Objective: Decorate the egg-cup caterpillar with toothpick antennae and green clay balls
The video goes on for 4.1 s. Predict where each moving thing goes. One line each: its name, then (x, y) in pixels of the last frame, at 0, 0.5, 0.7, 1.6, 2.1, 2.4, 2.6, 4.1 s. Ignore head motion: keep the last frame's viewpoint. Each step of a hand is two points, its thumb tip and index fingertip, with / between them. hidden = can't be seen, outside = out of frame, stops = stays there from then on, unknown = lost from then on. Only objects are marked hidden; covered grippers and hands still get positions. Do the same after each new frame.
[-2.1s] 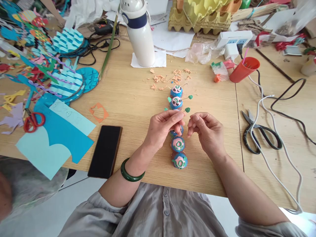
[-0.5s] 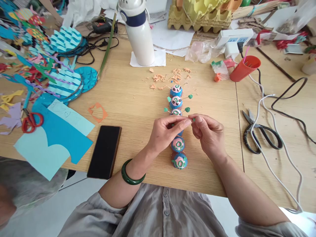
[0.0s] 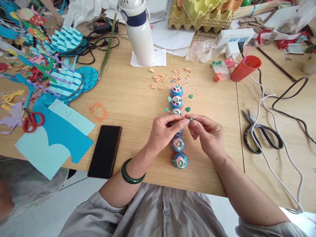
left hand: (190, 120)/(190, 122) (185, 116)/(191, 112) (190, 121)/(194, 115) (180, 110)/(179, 112) (188, 117)/(182, 119) (184, 113)/(187, 115) (184, 114)/(187, 117) (195, 125)/(194, 129)
right hand: (192, 121)/(186, 115) (198, 116)/(194, 125) (194, 118)/(192, 126) (203, 114)/(190, 123) (204, 113)/(192, 121) (198, 115)/(188, 122) (198, 116)/(187, 123) unknown

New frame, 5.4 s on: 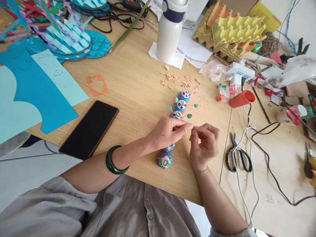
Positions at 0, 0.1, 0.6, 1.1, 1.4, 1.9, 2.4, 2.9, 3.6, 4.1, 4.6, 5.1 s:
left hand: (197, 127)/(183, 139) (196, 127)/(185, 139) (190, 128)/(197, 122) (185, 127)/(196, 122) (192, 127)/(192, 124) (193, 126)/(194, 126) (193, 128)/(197, 126) (192, 125)/(192, 127) (192, 124)/(193, 123) (193, 127)/(193, 128) (191, 126)/(191, 127) (194, 129)/(192, 124)
right hand: (192, 132)/(194, 127) (193, 132)/(194, 127) (197, 129)/(193, 126) (197, 126)/(195, 129) (194, 128)/(193, 129) (193, 129)/(189, 127) (195, 129)/(190, 130) (193, 129)/(191, 132) (193, 129)/(189, 132) (193, 129)/(187, 130) (195, 127)/(189, 129) (195, 129)/(194, 130)

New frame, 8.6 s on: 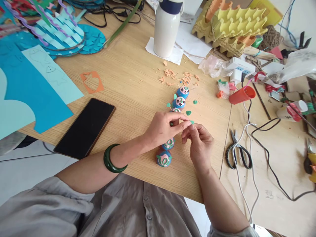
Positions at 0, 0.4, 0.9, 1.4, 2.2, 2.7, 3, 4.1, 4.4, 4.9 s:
left hand: (190, 123)/(189, 123) (190, 124)/(189, 126) (188, 124)/(188, 126) (190, 120)/(187, 126) (192, 123)/(187, 129) (190, 125)/(184, 132) (190, 125)/(182, 134) (190, 125)/(191, 124) (189, 127)/(195, 122) (189, 127)/(193, 125)
right hand: (191, 124)/(186, 130) (194, 125)/(192, 125) (195, 125)/(192, 123) (194, 124)/(193, 127) (191, 127)/(189, 124) (191, 129)/(189, 126) (189, 130)/(188, 124) (196, 126)/(184, 137) (194, 125)/(187, 133) (195, 125)/(186, 138)

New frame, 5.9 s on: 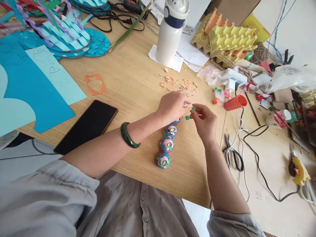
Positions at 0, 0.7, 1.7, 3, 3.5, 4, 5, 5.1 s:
dark green clay lump: hidden hidden hidden hidden (158, 104) (165, 111) (184, 130) hidden
left hand: (186, 106)/(189, 105) (188, 108)/(187, 109) (178, 100)/(175, 101) (179, 97)/(176, 99) (161, 99)/(165, 97) (194, 119)/(190, 120) (194, 122)/(188, 135) (194, 123)/(191, 134)
right hand: (191, 111)/(192, 106) (199, 110)/(199, 111) (182, 103)/(177, 102) (176, 103)/(174, 103) (182, 97)/(180, 99) (199, 121)/(198, 119) (188, 132)/(187, 127) (192, 130)/(189, 125)

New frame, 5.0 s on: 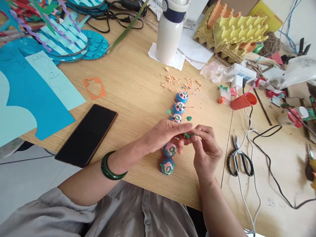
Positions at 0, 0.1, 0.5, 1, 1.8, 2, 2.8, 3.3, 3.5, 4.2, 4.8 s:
left hand: (198, 127)/(191, 141) (197, 129)/(194, 139) (194, 133)/(197, 131) (193, 132)/(199, 123) (197, 142)/(208, 137) (196, 140)/(204, 136) (195, 138)/(200, 131) (191, 133)/(197, 128) (190, 132)/(197, 129) (195, 136)/(197, 129) (193, 134)/(199, 126)
right hand: (192, 136)/(190, 131) (196, 134)/(192, 129) (196, 134)/(193, 126) (193, 135)/(189, 126) (197, 138)/(187, 151) (200, 136)/(185, 147) (196, 131)/(192, 143) (193, 131)/(189, 140) (193, 131)/(188, 140) (195, 131)/(190, 137) (197, 129)/(191, 138)

